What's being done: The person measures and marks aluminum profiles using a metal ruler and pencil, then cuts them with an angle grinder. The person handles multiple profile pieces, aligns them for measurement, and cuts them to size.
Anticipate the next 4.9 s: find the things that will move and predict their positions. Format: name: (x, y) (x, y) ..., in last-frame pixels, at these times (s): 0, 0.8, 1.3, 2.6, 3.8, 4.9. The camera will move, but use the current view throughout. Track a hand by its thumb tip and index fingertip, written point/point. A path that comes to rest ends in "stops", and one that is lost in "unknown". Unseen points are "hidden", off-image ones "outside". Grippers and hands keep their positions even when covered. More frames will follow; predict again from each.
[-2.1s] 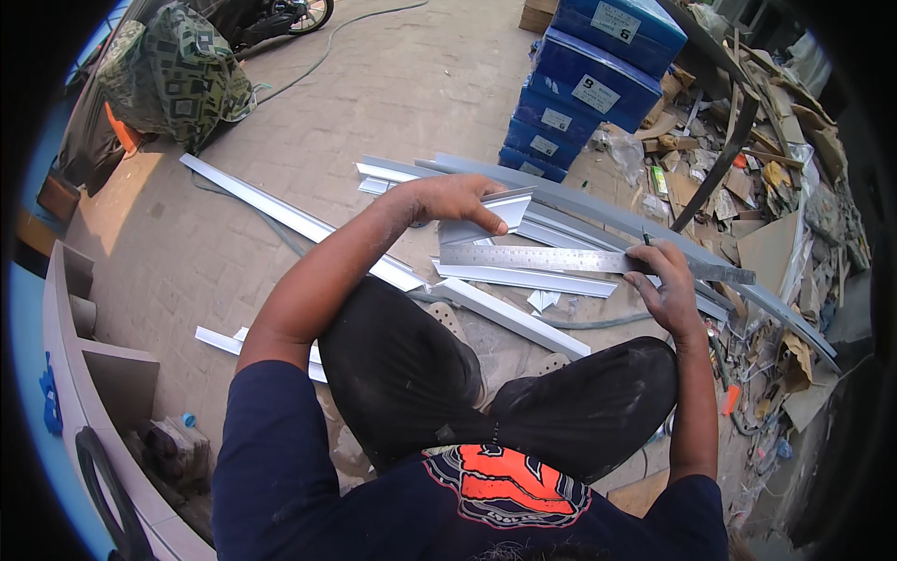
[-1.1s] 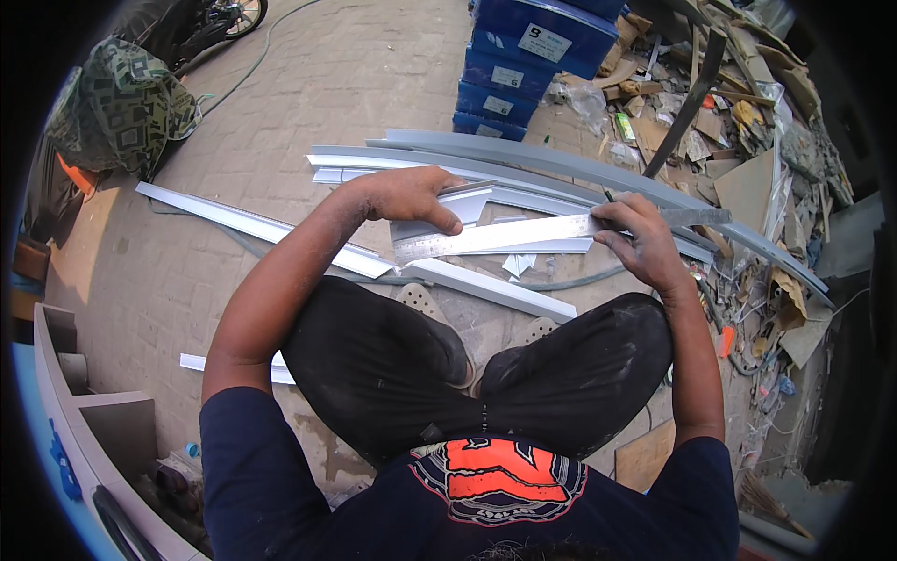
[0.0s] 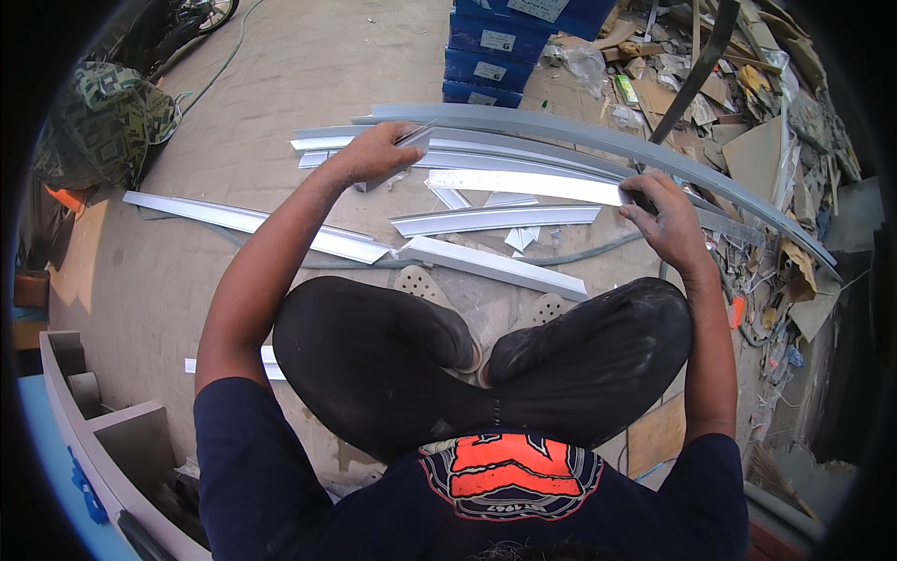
short mitered aluminum offcut: (402, 151) (407, 197) (397, 190) stops
long steel ruler: (596, 192) (572, 204) (521, 244) (521, 246) (576, 213) (619, 214)
dark pencil: (626, 185) (600, 211) (542, 258) (537, 270) (589, 231) (614, 224)
left hand: (423, 158)/(415, 150) (403, 202)/(401, 185) (409, 254)/(411, 243) (410, 261)/(410, 247) (413, 266)/(409, 248) (396, 297)/(402, 271)
right hand: (629, 211)/(631, 187) (599, 240)/(603, 229) (537, 280)/(539, 266) (530, 287)/(532, 275) (578, 248)/(583, 234) (599, 238)/(606, 228)

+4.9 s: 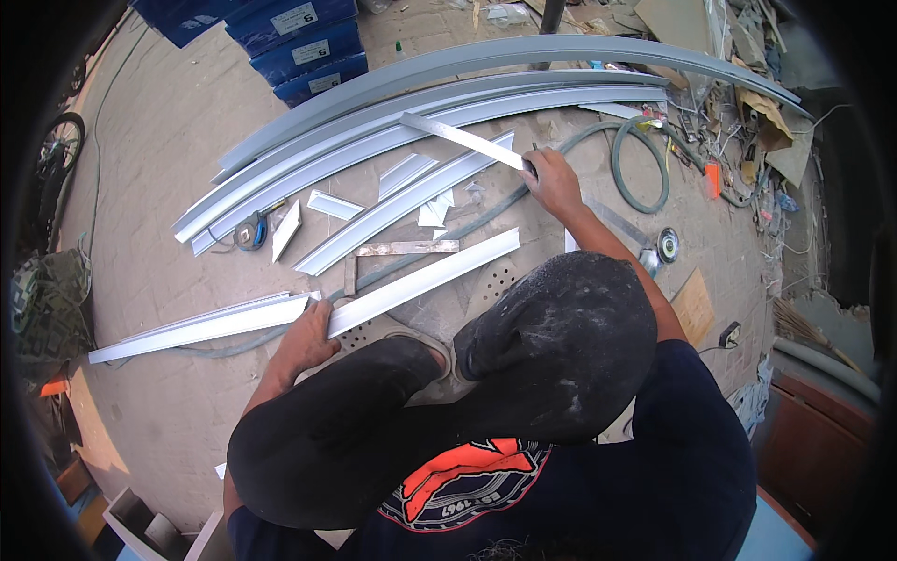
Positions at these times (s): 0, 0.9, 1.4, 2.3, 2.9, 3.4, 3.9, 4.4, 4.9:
long steel ruler: (524, 164) (468, 280) stops
dark pencil: (535, 147) (454, 170) (265, 272) (409, 309) (508, 388) (506, 397) (473, 426) (437, 455) (401, 482)
medium-length aluminum profile: (425, 280) (207, 201) (369, 299) (390, 417) (456, 476) (453, 463) (443, 460) (446, 467) (449, 489)
metal try square: (392, 248) (393, 212) (319, 428) (318, 447) (313, 515) (346, 506) (338, 498) (352, 494) (351, 497)
left hand: (337, 342)/(330, 313) (243, 330)/(231, 310) (177, 413)/(244, 300) (316, 519)/(299, 465) (320, 524)/(294, 531) (349, 512)/(345, 487) (336, 503)/(340, 479) (338, 498)/(341, 476) (345, 516)/(359, 507)
right hand: (524, 171)/(528, 156) (464, 209)/(460, 192) (334, 291)/(279, 324) (462, 372)/(431, 328) (525, 417)/(512, 409) (528, 423)/(518, 406) (530, 422)/(515, 402) (531, 440)/(510, 419) (407, 504)/(383, 466)

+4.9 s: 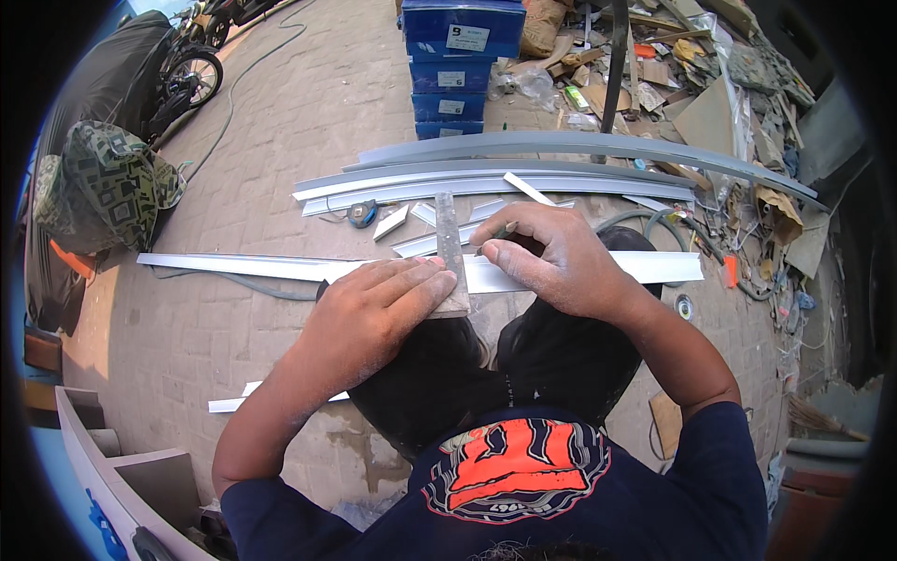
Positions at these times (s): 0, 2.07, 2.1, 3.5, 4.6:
dark pencil: (493, 240) (527, 256) (528, 256) (495, 269) (541, 237)
medium-length aluminum profile: (516, 272) (530, 276) (530, 276) (594, 255) (530, 282)
metal try square: (450, 255) (474, 315) (475, 318) (473, 314) (231, 170)
left hand: (415, 310)/(444, 280) (448, 276)/(447, 232) (450, 279)/(450, 233) (435, 279)/(456, 219) (135, 191)/(131, 150)
right hand: (494, 250)/(482, 239) (538, 266)/(538, 254) (539, 265)/(539, 254) (503, 292)/(510, 277) (546, 298)/(541, 263)

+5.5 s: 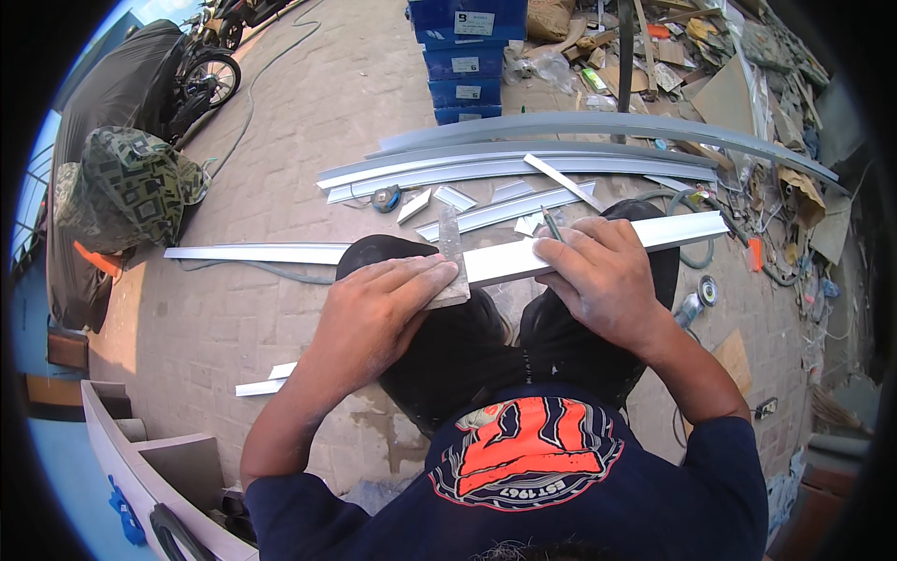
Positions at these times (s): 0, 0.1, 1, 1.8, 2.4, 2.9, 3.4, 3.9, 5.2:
dark pencil: (552, 226) (553, 225) (553, 229) (579, 275) (484, 246) hidden hidden hidden hidden
medium-length aluminum profile: (535, 257) (534, 256) (533, 257) (532, 257) (541, 262) (534, 258) (559, 158) (554, 119) (559, 232)
metal try square: (451, 252) (452, 251) (453, 252) (457, 253) (458, 253) (454, 253) (368, 252) (423, 264) (423, 264)
left hand: (426, 306)/(450, 269) (429, 304)/(450, 268) (432, 304)/(451, 269) (429, 308)/(452, 273) (437, 316)/(452, 276) (434, 305)/(443, 268) (349, 263)/(355, 266) (453, 162)/(447, 152) (488, 221)/(495, 229)
right hand: (552, 280)/(547, 249) (552, 279)/(548, 249) (549, 279)/(545, 249) (548, 281)/(526, 243) (475, 256)/(478, 248) (565, 283)/(544, 230) (582, 186)/(584, 165) (546, 130)/(563, 113) (794, 234)/(791, 208)

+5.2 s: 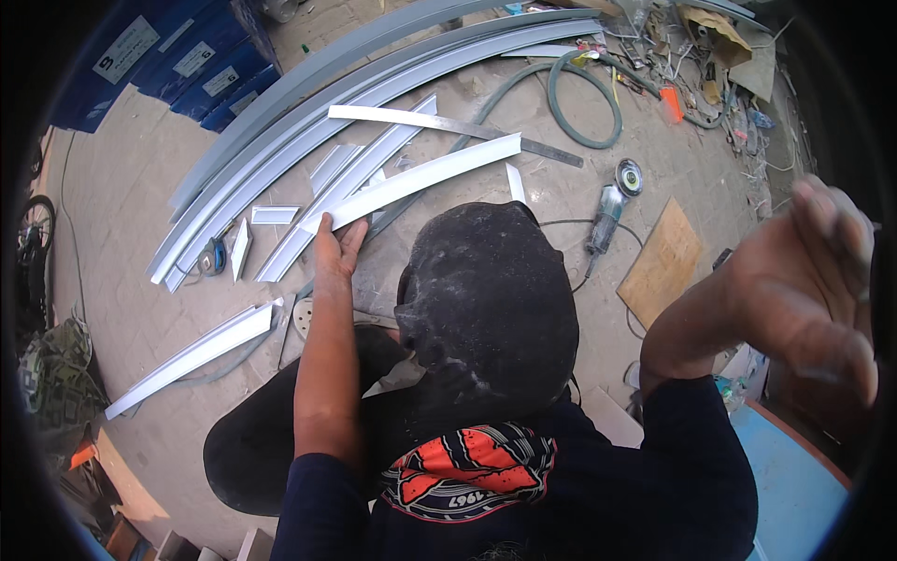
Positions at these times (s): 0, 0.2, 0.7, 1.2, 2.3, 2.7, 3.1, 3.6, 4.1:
teal angle grinder: (611, 208) (611, 209) (610, 197) (495, 131) (415, 182) (408, 182) (403, 185) stops
left hand: (323, 214)/(339, 212) (331, 196)/(345, 197) (436, 224)/(425, 221) (491, 226)/(476, 211) (337, 206)/(344, 211) (337, 207)/(344, 213) (340, 213)/(348, 218) stops
right hand: (798, 221)/(785, 150) (616, 197)/(639, 211) (612, 193)/(600, 200) (498, 125)/(480, 142) (427, 207)/(430, 172) (421, 206)/(426, 174) (414, 208)/(419, 177) stops

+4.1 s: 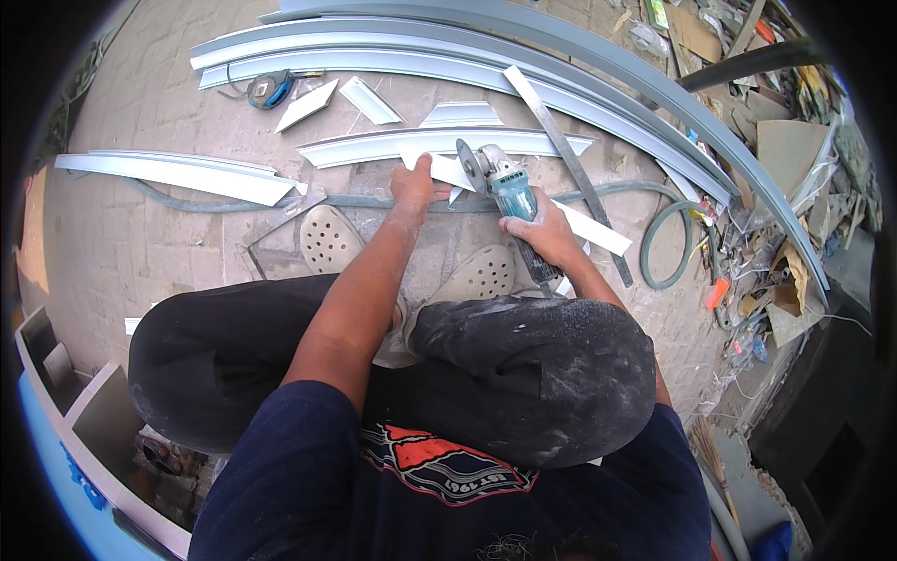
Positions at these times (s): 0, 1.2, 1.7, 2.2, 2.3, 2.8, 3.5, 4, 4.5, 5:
medium-length aluminum profile: (516, 195) (519, 194) (519, 194) (517, 193) (516, 193) (514, 194) (506, 196) (534, 208) stops
teal angle grinder: (513, 196) (515, 196) (515, 195) (513, 195) (513, 197) (509, 200) (504, 202) (543, 200) (579, 219) (595, 261)
short mitered aluminum offcut: hidden hidden hidden hidden hidden hidden hidden (412, 165) (475, 193) (475, 193)
left hand: (426, 154)/(426, 163) (428, 154)/(432, 165) (429, 154)/(431, 166) (429, 152)/(429, 163) (430, 153)/(427, 163) (428, 154)/(425, 161) (422, 153)/(419, 156) (433, 171)/(389, 167) (526, 274)/(522, 246) (550, 295)/(544, 274)
right hand: (503, 222)/(522, 193) (503, 221)/(523, 190) (503, 220)/(523, 190) (502, 218)/(523, 190) (501, 218)/(522, 190) (498, 222)/(517, 193) (492, 228)/(513, 196) (540, 208)/(533, 201) (591, 216)/(561, 210) (595, 259)/(583, 246)

